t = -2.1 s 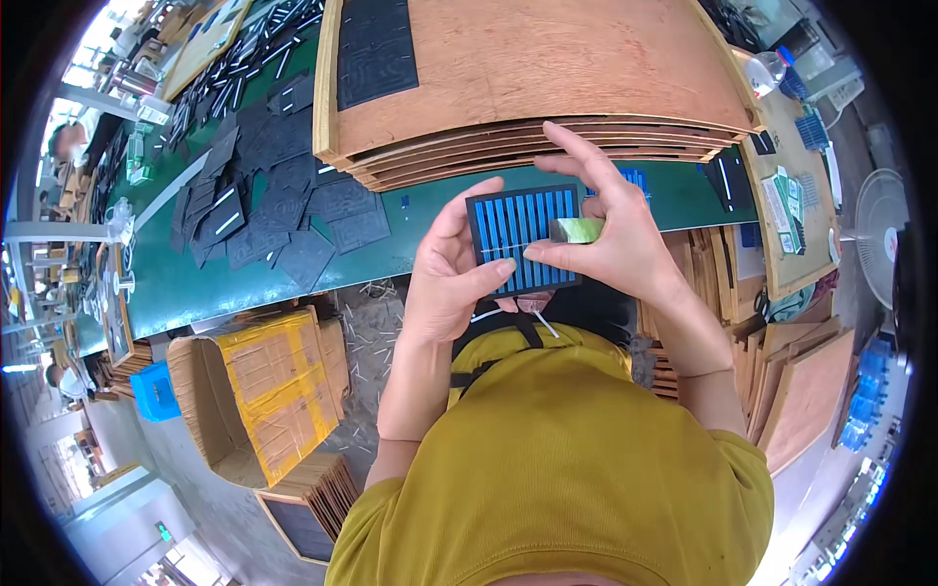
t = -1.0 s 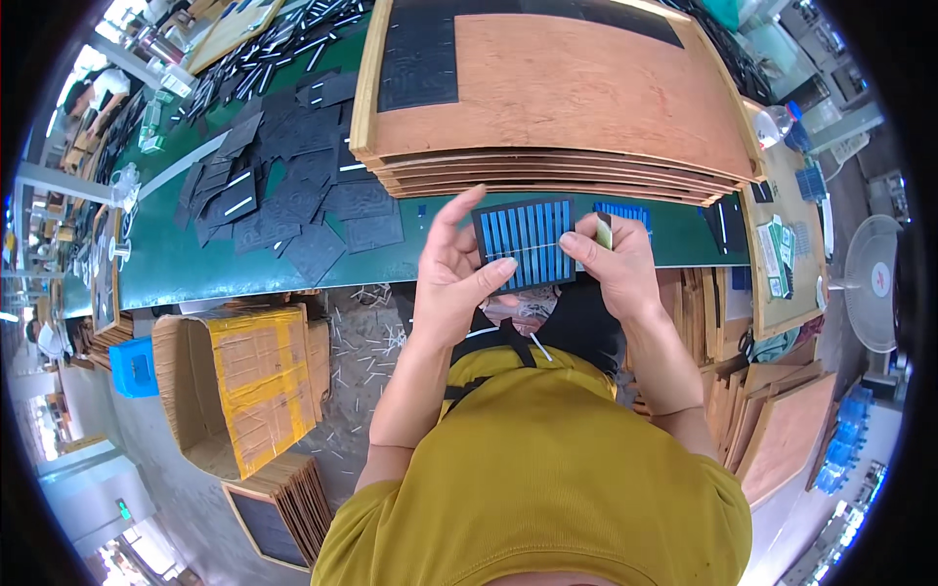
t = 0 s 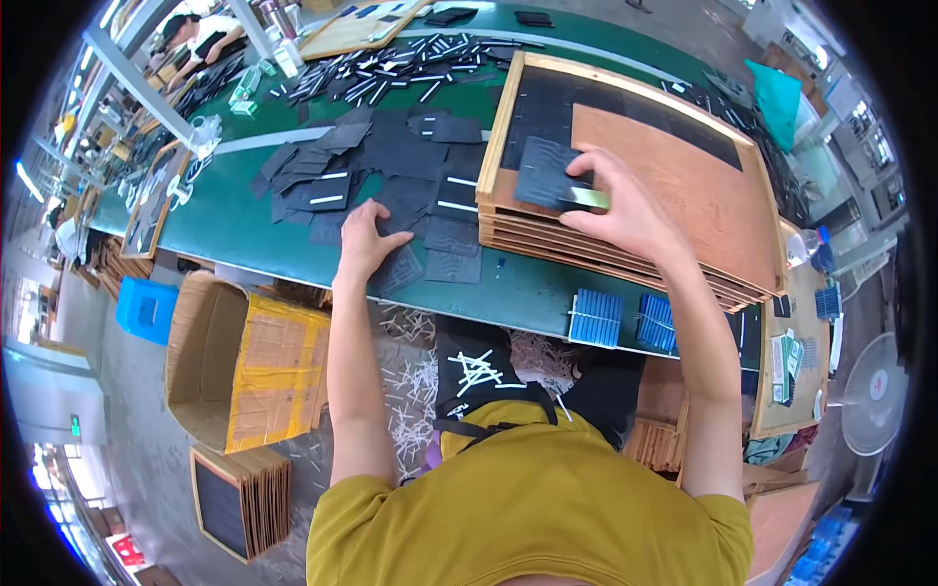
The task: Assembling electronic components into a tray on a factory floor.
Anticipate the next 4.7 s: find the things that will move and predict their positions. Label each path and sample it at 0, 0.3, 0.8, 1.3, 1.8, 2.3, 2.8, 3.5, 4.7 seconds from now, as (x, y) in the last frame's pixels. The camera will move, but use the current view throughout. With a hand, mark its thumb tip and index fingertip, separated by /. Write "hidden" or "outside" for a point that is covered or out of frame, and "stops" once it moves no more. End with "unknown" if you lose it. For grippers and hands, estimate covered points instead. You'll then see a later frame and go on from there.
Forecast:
green-handled knife: (588, 198) (569, 194) (618, 225) (647, 328) (636, 327) (612, 358) (618, 338) (630, 364) (635, 368)
black panel with blue cells: (551, 174) (530, 175) stops
black square backing board: (405, 204) (390, 238) (487, 252) (620, 368) (595, 347) (549, 294) (543, 294) (586, 318) (600, 324)
left hand: (403, 233)/(384, 212) (396, 272)/(367, 237) (489, 305)/(453, 232) (571, 357)/(611, 349) (578, 318)/(581, 344) (520, 275)/(540, 276) (511, 282)/(518, 249) (547, 276)/(571, 268) (574, 312)/(582, 274)
right hand: (573, 220)/(577, 178) (554, 217)/(558, 176) (586, 238)/(586, 187) (622, 353)/(650, 338) (606, 340)/(644, 325) (593, 382)/(613, 340) (602, 354)/(610, 296) (590, 368)/(627, 306) (587, 376)/(652, 275)

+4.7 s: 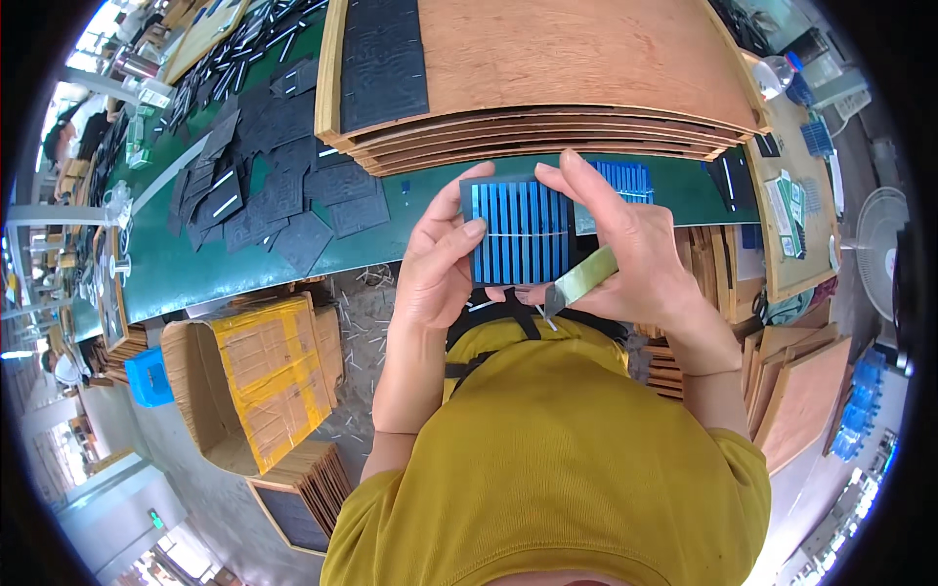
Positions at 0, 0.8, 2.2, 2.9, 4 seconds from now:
green-handled knife: (582, 278) hidden (581, 220) (610, 197) (556, 3)
black square backing board: (517, 231) (513, 230) (530, 229) (518, 212) outside
blue solar cell string: (519, 233) (513, 230) (530, 229) (517, 212) hidden
left hand: (482, 224)/(486, 169) (470, 220)/(476, 168) (521, 254)/(495, 171) (503, 229)/(472, 160) (303, 197)/(270, 192)

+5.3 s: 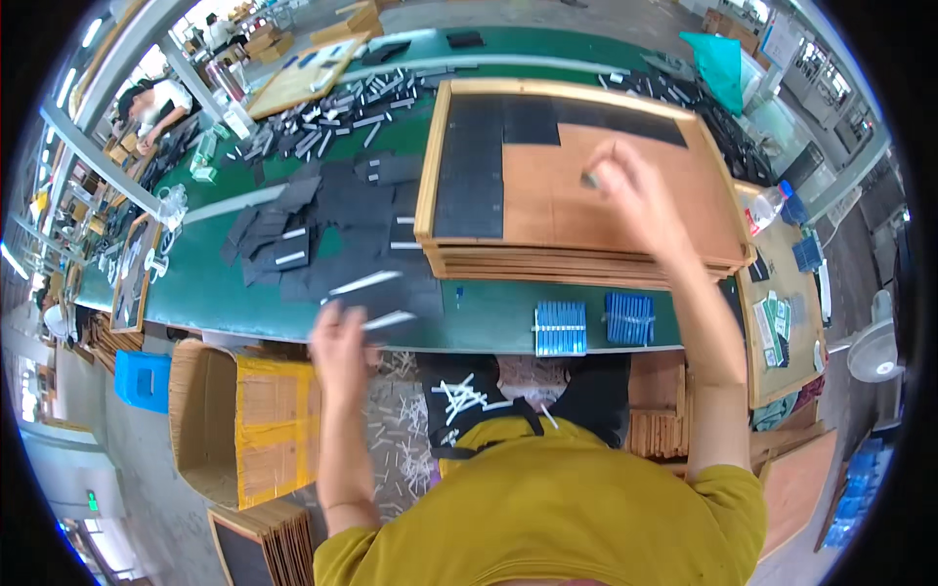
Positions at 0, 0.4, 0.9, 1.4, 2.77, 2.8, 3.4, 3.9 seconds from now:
green-handled knife: (592, 179) (596, 308) (574, 359) (588, 339) (592, 357) (592, 357) (596, 362) (591, 368)
black square backing board: (372, 300) (558, 344) (554, 334) (495, 315) (543, 326) (543, 326) (552, 330) (552, 333)
left hand: (358, 309)/(358, 309) (536, 323)/(545, 342) (532, 315)/(543, 334) (463, 307)/(469, 272) (495, 298)/(526, 281) (496, 298)/(527, 282) (530, 321)/(534, 283) (522, 319)/(533, 284)
right hand: (589, 173)/(593, 169) (566, 322)/(605, 302) (548, 380)/(590, 354) (575, 356)/(570, 295) (556, 367)/(581, 294) (556, 367)/(581, 294) (556, 373)/(589, 284) (553, 381)/(598, 269)

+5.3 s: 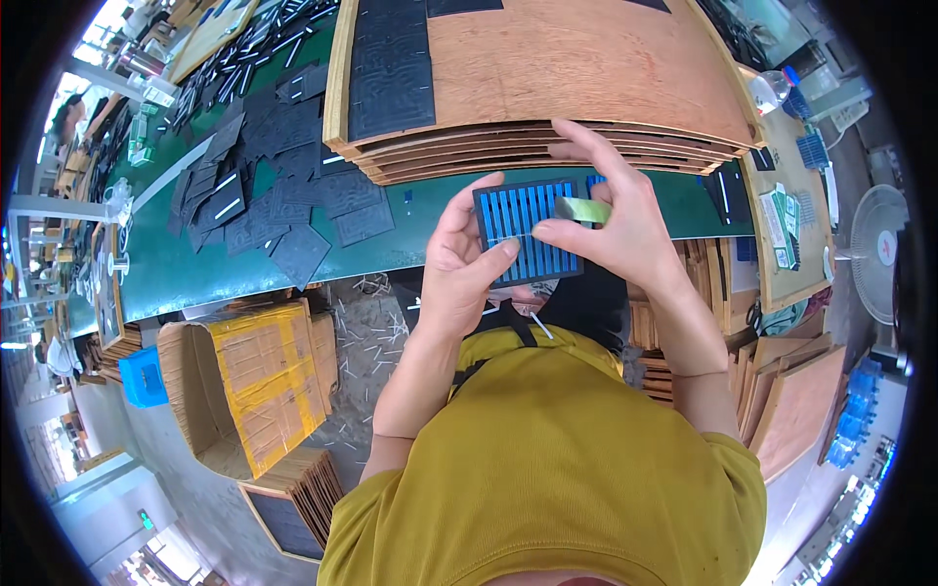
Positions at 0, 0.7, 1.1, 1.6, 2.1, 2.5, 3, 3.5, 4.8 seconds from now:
green-handled knife: (582, 211) (591, 203) (593, 209) (546, 221) (521, 21) (499, 21) (585, 68) (588, 211) (566, 248)
black square backing board: (529, 231) (513, 222) (510, 217) (515, 248) (484, 15) (467, 17) (466, 25) stops
black square backing board: (333, 155) (333, 155) (333, 155) (333, 155) (344, 142) (329, 161) (381, 215) (492, 195) (447, 219)
blue solar cell string: (529, 231) (513, 222) (511, 217) (518, 247) hidden hidden hidden hidden hidden
left hand: (519, 246)/(494, 177) (503, 240)/(465, 175) (468, 225)/(453, 225) (474, 253)/(463, 242) (356, 151)/(316, 147) (320, 173)/(303, 173) (366, 258)/(362, 252) (485, 230)/(474, 198) (407, 218)/(423, 191)
right hand: (541, 235)/(558, 127) (549, 209)/(559, 212) (543, 218)/(563, 224) (548, 253)/(507, 234) (512, 42)/outside (491, 46)/(473, 6) (556, 96)/(534, 35) (531, 226)/(549, 215) (552, 280)/(558, 226)

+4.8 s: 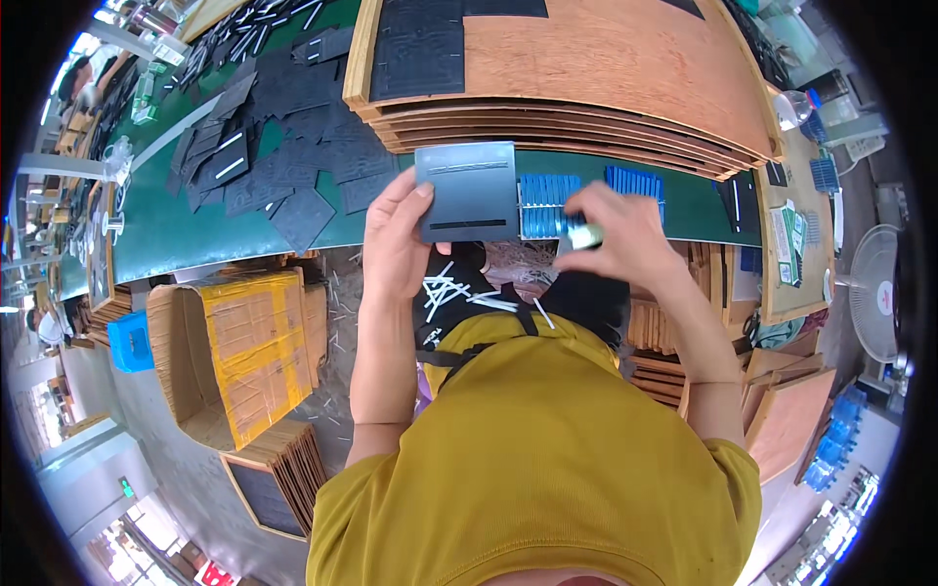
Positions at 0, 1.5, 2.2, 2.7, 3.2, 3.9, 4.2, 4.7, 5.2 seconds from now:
green-handled knife: (580, 236) (578, 252) (576, 263) (573, 259) (576, 260) (594, 207) (581, 190) (625, 192) (609, 195)
black square backing board: (466, 192) (512, 207) (524, 215) (522, 212) (522, 212) (533, 214) (536, 211) (520, 201) (517, 198)
blue solar cell string: (548, 205) (527, 211) (524, 216) (518, 213) (519, 213) (531, 215) (535, 212) (520, 201) (520, 197)
left hand: (424, 187)/(443, 162) (449, 175)/(488, 153) (486, 201)/(496, 158) (477, 198)/(488, 154) (478, 199)/(489, 155) (516, 228)/(500, 156) (527, 230)/(507, 160) (506, 215)/(480, 151) (486, 205)/(474, 207)
right hand: (562, 267)/(575, 213) (536, 260)/(558, 163) (529, 273)/(573, 136) (525, 278)/(569, 128) (523, 277)/(573, 128) (543, 225)/(579, 97) (536, 208)/(565, 100) (576, 192)/(586, 176) (558, 204)/(571, 207)

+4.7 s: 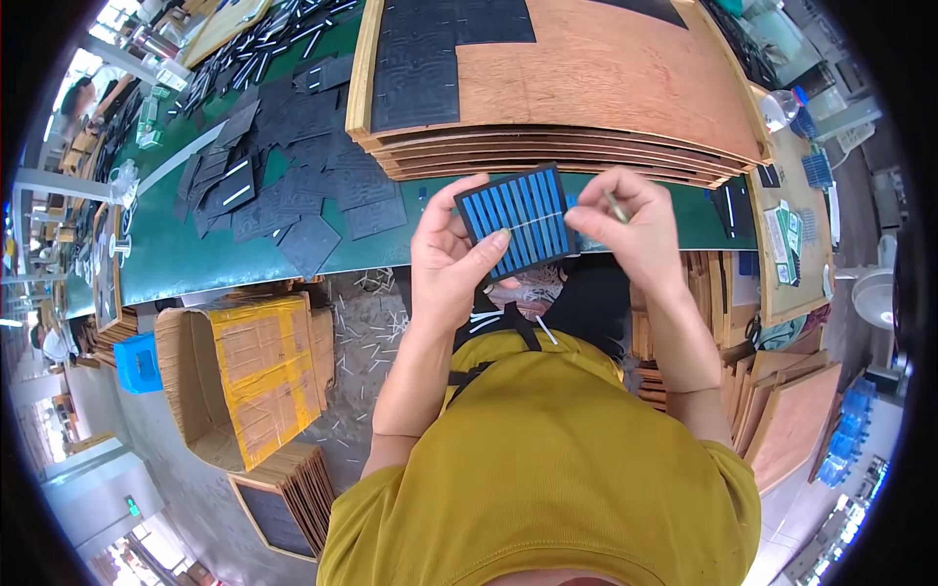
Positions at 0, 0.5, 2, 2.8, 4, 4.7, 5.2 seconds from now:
green-handled knife: (617, 208) (602, 213) (534, 57) (588, 202) (582, 239) (576, 266) (577, 273)
black square backing board: (517, 223) (515, 219) (498, 55) (500, 47) stops
black square backing board: hidden hidden (356, 206) (542, 260) (463, 214) (517, 229) (527, 234)
blue solar cell string: hidden hidden (549, 229) hidden (548, 225) (526, 236) (527, 236)
left hand: (504, 236)/(478, 176) (485, 228)/(474, 230) (348, 234)/(335, 188) (508, 227)/(520, 260) (422, 215)/(429, 173) (452, 200)/(493, 178) (496, 225)/(503, 181)
right hand: (570, 211)/(580, 196) (554, 224)/(566, 226) (525, 83)/(509, 39) (543, 229)/(592, 207) (567, 264)/(556, 187) (538, 282)/(554, 194) (541, 283)/(563, 179)

